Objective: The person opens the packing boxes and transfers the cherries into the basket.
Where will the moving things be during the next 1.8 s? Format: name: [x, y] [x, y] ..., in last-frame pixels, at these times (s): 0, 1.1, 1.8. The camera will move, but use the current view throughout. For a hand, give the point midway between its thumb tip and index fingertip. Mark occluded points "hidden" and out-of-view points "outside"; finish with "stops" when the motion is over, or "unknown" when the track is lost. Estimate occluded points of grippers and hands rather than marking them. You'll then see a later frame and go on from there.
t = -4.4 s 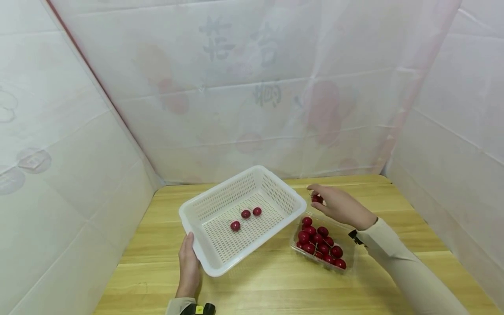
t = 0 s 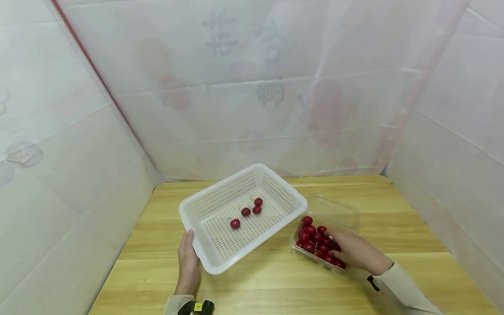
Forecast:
red cherry: [335, 249] [333, 202] [285, 178]
right hand: [333, 248] [329, 207] [280, 176]

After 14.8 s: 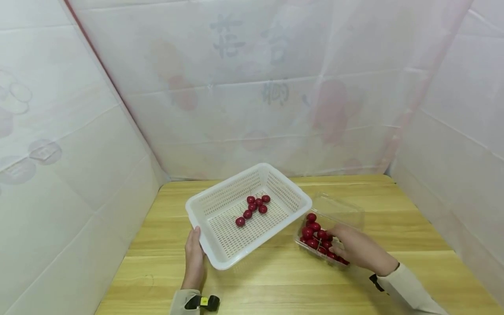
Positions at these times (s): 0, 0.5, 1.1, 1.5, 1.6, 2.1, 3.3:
red cherry: hidden [332, 243] [334, 241] [337, 230] [339, 224] [323, 193] hidden
right hand: [333, 245] [331, 251] [333, 247] [340, 233] [342, 227] [324, 196] [264, 195]

